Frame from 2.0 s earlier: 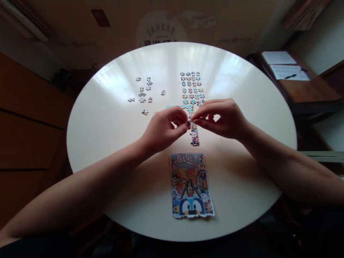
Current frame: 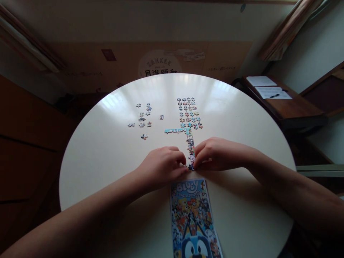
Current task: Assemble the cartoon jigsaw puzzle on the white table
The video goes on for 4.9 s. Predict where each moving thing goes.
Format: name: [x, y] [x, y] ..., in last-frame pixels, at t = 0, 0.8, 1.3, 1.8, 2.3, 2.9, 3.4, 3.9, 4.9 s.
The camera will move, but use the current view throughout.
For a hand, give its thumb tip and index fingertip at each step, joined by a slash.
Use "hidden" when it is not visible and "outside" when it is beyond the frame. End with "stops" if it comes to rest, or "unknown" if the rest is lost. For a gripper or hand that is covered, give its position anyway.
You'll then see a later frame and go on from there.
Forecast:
dark navy jigsaw edge piece: [142, 120] [142, 120] [142, 120] [142, 120] [142, 120] [142, 120] [139, 120] [137, 120] [115, 136]
left hand: [185, 169]/[185, 168] [182, 167]/[186, 169] [181, 168]/[189, 172] [171, 155]/[184, 163] [175, 162]/[189, 168] [172, 159]/[185, 166] [137, 122]/[144, 121] [128, 122]/[137, 120] [110, 142]/[113, 138]
right hand: [200, 169]/[196, 174] [200, 168]/[195, 173] [200, 168]/[196, 173] [200, 168]/[196, 173] [202, 167]/[196, 173] [198, 169]/[195, 173] [194, 150]/[190, 152] stops

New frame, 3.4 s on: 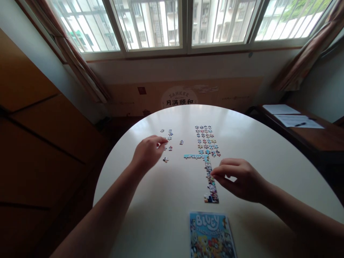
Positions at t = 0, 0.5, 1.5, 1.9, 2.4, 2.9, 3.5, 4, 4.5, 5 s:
dark navy jigsaw edge piece: [164, 142] [162, 142] [144, 156] [181, 173] [198, 186] [198, 180] [201, 192] [203, 196] stops
left hand: [164, 146]/[169, 145] [155, 144]/[162, 142] [140, 160]/[142, 156] [177, 175]/[178, 174] [196, 190]/[205, 186] [202, 182]/[195, 176] [201, 192]/[202, 187] [202, 194]/[205, 194] [202, 193]/[205, 194] [171, 161]/[172, 160]
right hand: [216, 178]/[212, 179] [217, 178]/[213, 179] [216, 178]/[213, 179] [218, 192]/[214, 196] [219, 192]/[213, 196] [217, 187]/[211, 190] [218, 197]/[212, 200] [218, 200]/[215, 205] [217, 199]/[215, 204] [217, 201]/[211, 206]

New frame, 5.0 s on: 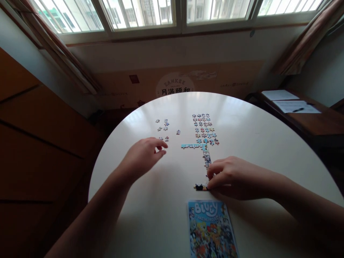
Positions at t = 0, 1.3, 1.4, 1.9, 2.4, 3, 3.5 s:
left hand: [166, 152]/[168, 151] [190, 186]/[192, 186] [191, 187]/[194, 187] [192, 185]/[196, 185] [194, 185]/[195, 184] [194, 180]/[194, 183] [192, 193]/[189, 186]
right hand: [215, 190]/[209, 195] [212, 189]/[207, 193] [212, 189]/[207, 193] [212, 191]/[207, 194] [211, 191]/[206, 193] [216, 181]/[210, 183] [222, 184]/[228, 185]

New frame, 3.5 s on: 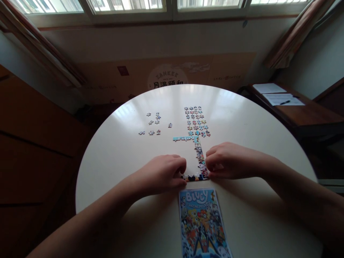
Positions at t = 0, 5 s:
right hand: [211, 174]/[217, 174] [217, 166]/[207, 163]

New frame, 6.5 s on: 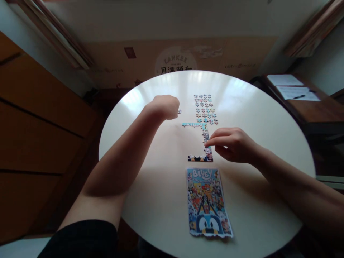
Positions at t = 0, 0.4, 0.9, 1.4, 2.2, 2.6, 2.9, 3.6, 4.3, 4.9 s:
multicolored jigsaw corner piece: [179, 112] [179, 112] [180, 112] [182, 114] [184, 156] stops
left hand: [173, 118]/[172, 115] [171, 111]/[171, 113] [179, 112]/[177, 111] [180, 115]/[181, 112] [185, 155]/[186, 156] [186, 156]/[187, 156] [185, 156]/[187, 157] [187, 156]/[184, 156] [187, 151]/[183, 151] [178, 160]/[177, 153]
right hand: [217, 144]/[207, 148] [215, 144]/[206, 148] [216, 146]/[207, 151] [217, 147]/[207, 152] [203, 162]/[192, 160] [200, 164]/[191, 162] [200, 164]/[191, 162] [200, 164]/[191, 162] [206, 154]/[196, 153] [217, 157]/[209, 156]

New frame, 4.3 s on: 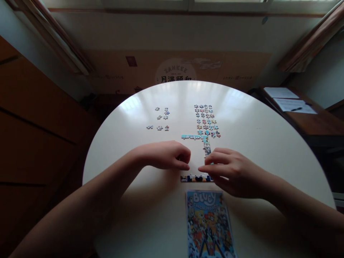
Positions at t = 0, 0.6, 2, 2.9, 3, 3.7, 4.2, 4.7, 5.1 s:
left hand: [188, 171]/[183, 170] [178, 181]/[177, 173] [159, 108]/[153, 118] [127, 102]/[128, 109] [126, 102]/[127, 109] [134, 108]/[129, 115] [143, 115]/[144, 114] [142, 115]/[147, 115] [151, 114]/[155, 113]
right hand: [211, 175]/[199, 174] [222, 179]/[214, 177] [220, 163]/[227, 166] [226, 158]/[244, 166] [226, 157]/[245, 166] [221, 146]/[241, 155] stops

